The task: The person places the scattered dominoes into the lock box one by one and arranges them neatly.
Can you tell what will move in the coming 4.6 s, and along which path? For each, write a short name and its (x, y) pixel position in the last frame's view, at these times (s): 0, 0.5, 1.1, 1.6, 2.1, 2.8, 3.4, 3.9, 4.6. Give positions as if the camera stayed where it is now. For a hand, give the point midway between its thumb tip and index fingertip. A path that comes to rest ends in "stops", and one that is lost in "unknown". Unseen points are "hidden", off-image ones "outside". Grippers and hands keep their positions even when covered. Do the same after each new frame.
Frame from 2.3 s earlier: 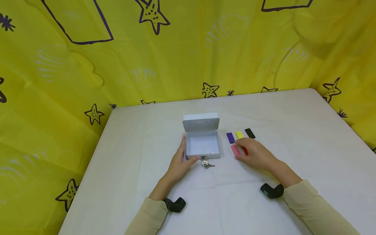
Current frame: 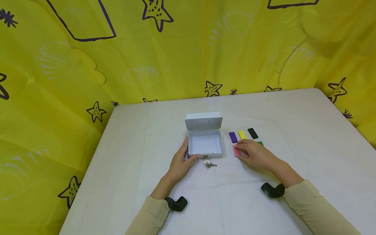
pink domino: (237, 151) (236, 151) (233, 148) (228, 147) (220, 147) (207, 146) (203, 145) (200, 144) (195, 145)
right hand: (239, 154) (239, 153) (236, 150) (231, 149) (222, 149) (210, 148) (206, 147) (202, 147) (197, 146)

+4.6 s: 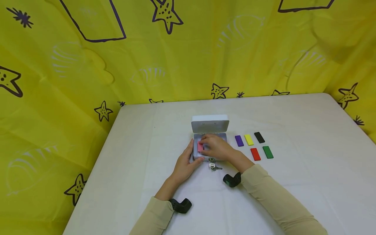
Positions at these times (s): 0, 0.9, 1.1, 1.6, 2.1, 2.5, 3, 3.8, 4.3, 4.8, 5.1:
right hand: (203, 148) (200, 148) (200, 149) (199, 149) (199, 149) (200, 149) (205, 147) (220, 144) (227, 144) (236, 145) (241, 147)

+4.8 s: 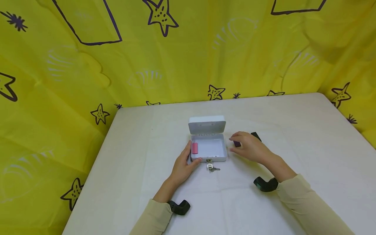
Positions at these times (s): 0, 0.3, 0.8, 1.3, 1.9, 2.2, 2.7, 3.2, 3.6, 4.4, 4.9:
red domino: (252, 154) (252, 154) (252, 154) (252, 154) (252, 154) (252, 154) (252, 154) (252, 154) (250, 153) (241, 149) (233, 147)
right hand: (233, 145) (238, 147) (244, 151) (250, 155) (253, 156) (254, 156) (255, 156) (254, 157) (252, 155) (243, 152) (236, 149)

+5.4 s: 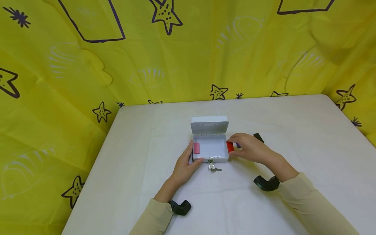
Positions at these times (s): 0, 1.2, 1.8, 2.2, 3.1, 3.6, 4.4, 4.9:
red domino: (230, 147) (217, 148) (213, 149) (210, 149) (206, 149) (204, 148) stops
right hand: (232, 149) (217, 150) (213, 151) (211, 151) (206, 152) (205, 151) stops

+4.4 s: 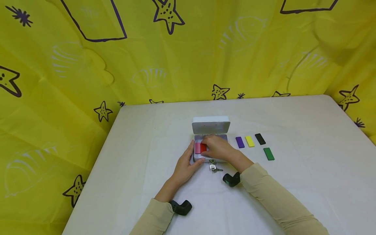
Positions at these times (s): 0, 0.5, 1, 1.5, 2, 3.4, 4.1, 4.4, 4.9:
right hand: (204, 151) (204, 152) (205, 152) (205, 149) (210, 148) (239, 146) (250, 147) (255, 149) (263, 151)

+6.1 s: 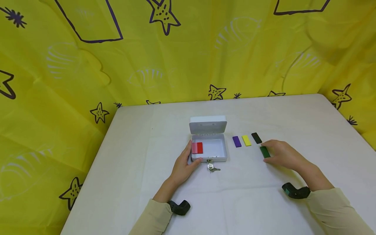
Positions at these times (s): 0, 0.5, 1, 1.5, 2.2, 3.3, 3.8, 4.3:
green domino: (265, 152) (265, 152) (265, 152) (262, 149) (249, 147) (229, 146) (221, 147) (217, 147)
right hand: (266, 154) (266, 154) (266, 154) (264, 151) (251, 149) (231, 148) (222, 149) (218, 149)

